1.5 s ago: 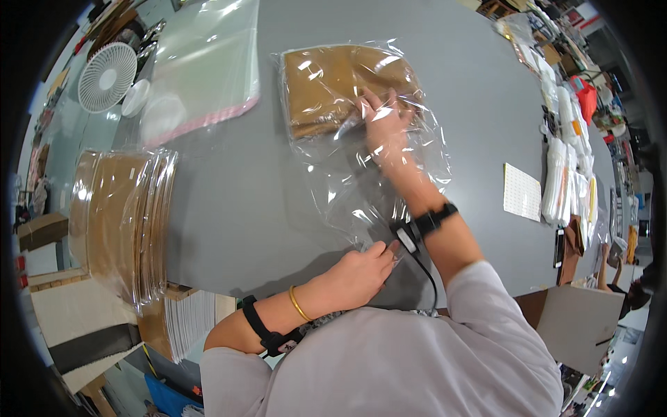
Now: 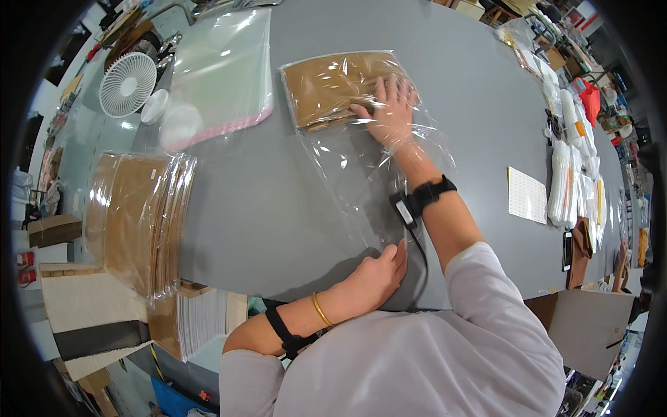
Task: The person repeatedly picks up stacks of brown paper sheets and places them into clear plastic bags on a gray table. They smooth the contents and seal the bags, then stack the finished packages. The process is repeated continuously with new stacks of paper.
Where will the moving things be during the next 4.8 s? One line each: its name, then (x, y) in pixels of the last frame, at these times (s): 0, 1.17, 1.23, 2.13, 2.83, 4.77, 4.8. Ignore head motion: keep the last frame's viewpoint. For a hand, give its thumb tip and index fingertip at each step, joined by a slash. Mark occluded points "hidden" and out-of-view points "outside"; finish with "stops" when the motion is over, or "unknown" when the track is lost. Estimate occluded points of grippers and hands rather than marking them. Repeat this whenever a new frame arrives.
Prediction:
clear plastic bag: (360, 141) (391, 149) (391, 149) (391, 149) (391, 149) (370, 126) (370, 127)
stack of brown paper sheets in zip sleeves: hidden (173, 299) (173, 299) (162, 292) (289, 296) (444, 210) (444, 210)
left hand: (391, 281)/(401, 252) (190, 314)/(173, 308) (189, 313)/(173, 307) (173, 312)/(167, 315) (207, 316)/(209, 285) (365, 202)/(361, 207) (366, 202)/(362, 208)
right hand: (353, 113)/(380, 83) (487, 236)/(490, 217) (488, 240)/(491, 221) (479, 240)/(478, 224) (343, 306)/(327, 265) (388, 230)/(385, 199) (386, 225)/(383, 194)

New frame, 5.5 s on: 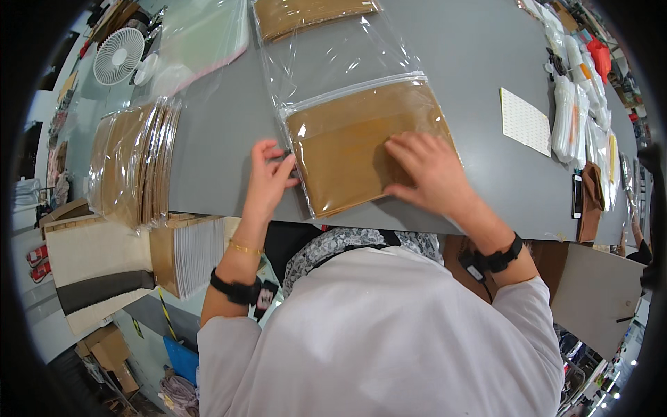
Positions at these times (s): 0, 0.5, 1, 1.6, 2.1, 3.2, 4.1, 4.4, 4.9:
clear plastic bag: (339, 63) (343, 61) (337, 57) (336, 57) (327, 50) (334, 49) (335, 59) (334, 61) (333, 65)
stack of brown paper sheets in zip sleeves: (365, 144) (367, 119) (360, 116) (344, 90) (334, 65) (337, 56) (340, 63) (338, 65) (335, 68)
left hand: (291, 156)/(275, 145) (322, 171)/(326, 167) (393, 193)/(384, 148) (390, 209)/(371, 156) (388, 210)/(372, 158) (384, 208)/(371, 155) (322, 114)/(325, 84) unknown
right hand: (399, 173)/(399, 134) (401, 155)/(388, 127) (409, 134)/(388, 110) (369, 107)/(352, 86) (347, 91)/(344, 67) (302, 109)/(304, 97) (375, 161)/(366, 157) (469, 191)/(469, 191) (359, 173)/(356, 157)

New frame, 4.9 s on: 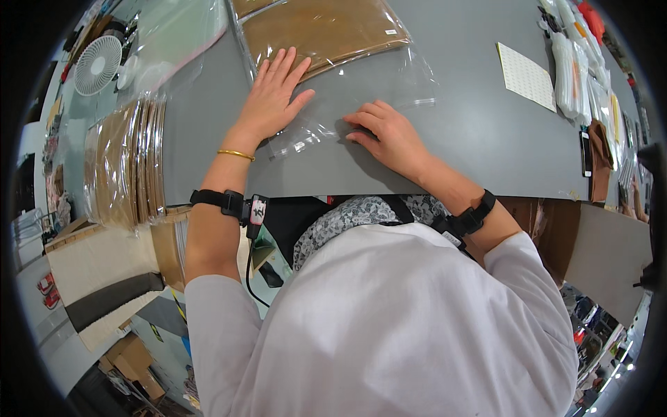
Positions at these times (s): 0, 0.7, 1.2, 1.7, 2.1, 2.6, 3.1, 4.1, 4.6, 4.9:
stack of brown paper sheets in zip sleeves: (258, 6) (258, 6) outside outside outside (59, 126) hidden hidden hidden (88, 170)
clear plastic bag: (318, 31) (319, 33) (310, 12) (306, 6) (297, 15) (81, 150) (132, 154) (106, 169) stops
stack of brown paper sheets in zip sleeves: (321, 33) (322, 38) (323, 37) (317, 36) (314, 35) (96, 157) (134, 157) (121, 173) stops
stack of brown paper sheets in zip sleeves: hidden hidden hidden hidden hidden hidden hidden (187, 248) (191, 305) (174, 297)
left hand: (311, 92)/(308, 59) (260, 108)/(266, 78) (251, 92)/(258, 98) (286, 61)/(272, 39) (264, 10)/(268, 15) (67, 195)/(62, 191) (129, 239)/(125, 242) (193, 251)/(182, 248) (187, 327)/(183, 320) (188, 336)/(179, 328)
right hand: (359, 138)/(355, 122) (563, 173)/(567, 164) (412, 40)/(412, 44) (363, 30)/(368, 4) (382, 3)/(387, 7) (126, 37)/(131, 27) (137, 56)/(139, 50) (431, 50)/(425, 39) (317, 119)/(311, 117) (250, 242)/(235, 226)

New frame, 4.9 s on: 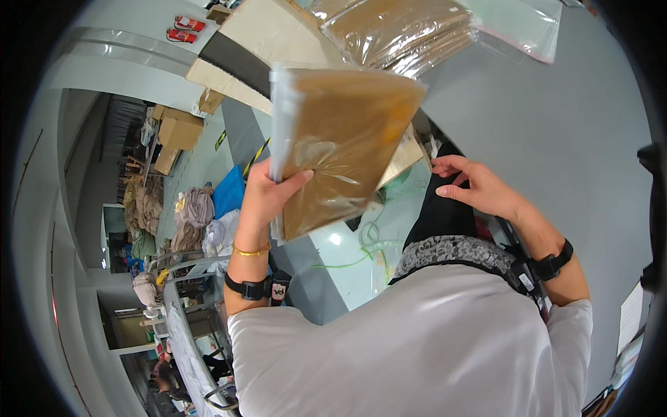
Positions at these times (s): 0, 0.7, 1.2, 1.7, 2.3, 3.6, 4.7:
stack of brown paper sheets in zip sleeves: (339, 141) (333, 132) (472, 201) (580, 186) (562, 228) (563, 226) (569, 193)
clear plastic bag: hidden hidden hidden hidden (517, 12) (520, 14) (547, 92)
left hand: (306, 174)/(305, 160) (305, 164)/(306, 156) (398, 179)/(406, 161) (564, 173)/(575, 182) (485, 45)/(482, 45) (512, 19)/(511, 19) (510, 124)/(509, 112)
right hand: (443, 190)/(438, 168) (519, 186)/(514, 182) (509, 169)/(492, 143) (613, 214)/(610, 188) (580, 249)/(578, 245) (580, 249)/(584, 240) (587, 216)/(586, 211)

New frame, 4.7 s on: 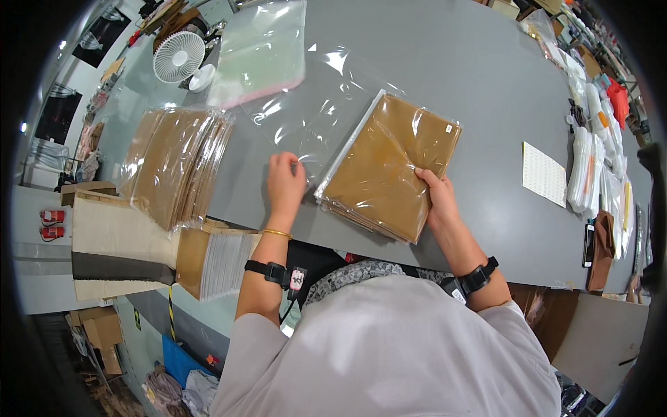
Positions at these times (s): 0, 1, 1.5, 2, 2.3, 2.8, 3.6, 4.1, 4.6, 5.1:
stack of brown paper sheets in zip sleeves: (391, 167) (382, 117) (367, 154) (382, 223) (378, 227) (378, 155) (377, 128) (389, 137) (366, 70) (366, 78)
clear plastic bag: (313, 109) (291, 102) (317, 93) (381, 126) (385, 148) (375, 113) (372, 94) (389, 132) (381, 118) (390, 122)
left hand: (302, 165)/(294, 157) (310, 141)/(303, 143) (305, 156)/(302, 154) (302, 209)/(302, 191) (294, 246)/(295, 234) (304, 189)/(303, 177) (379, 194)/(374, 169) (399, 254)/(397, 217) (375, 217)/(379, 209) (343, 52)/(339, 53)
right hand: (418, 169)/(417, 164) (330, 156)/(318, 129) (404, 118)/(402, 112) (455, 197)/(450, 200) (457, 249)/(457, 256) (429, 193)/(428, 181) (378, 151)/(378, 139) (399, 161)/(376, 137) (381, 99)/(371, 73) (374, 117)/(371, 102)

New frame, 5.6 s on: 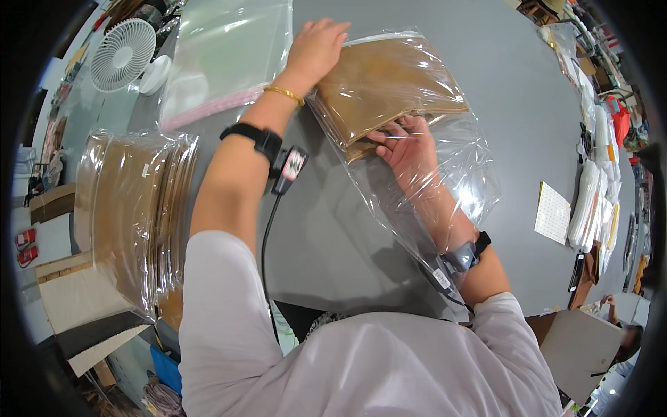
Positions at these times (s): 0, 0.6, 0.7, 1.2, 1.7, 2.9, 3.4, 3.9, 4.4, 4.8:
stack of brown paper sheets in zip sleeves: (386, 89) (379, 81) (379, 85) (381, 84) (366, 63) (364, 40) (371, 33) stops
clear plastic bag: (406, 141) (408, 150) (409, 150) (411, 158) (389, 128) (374, 114) (391, 156) stops
stack of brown paper sheets in zip sleeves: hidden hidden hidden hidden hidden hidden (178, 289) (181, 278) (178, 275) (211, 357)
left hand: (345, 35)/(347, 26) (407, 296)/(415, 279) (402, 282)/(410, 264) (422, 293)/(436, 281) (425, 248)/(409, 226) (380, 165)/(387, 174) (197, 295)/(180, 292) (194, 289)/(178, 284) (186, 289)/(177, 287) (193, 378)/(188, 366)
right hand: (407, 110)/(384, 112) (393, 95)/(383, 96) (393, 97)/(383, 99) (399, 112)/(392, 115) (372, 89)/(358, 95) (372, 86)/(381, 61) (472, 220)/(473, 195) (495, 250)/(499, 230) (493, 250)/(494, 232) (339, 337)/(318, 300)

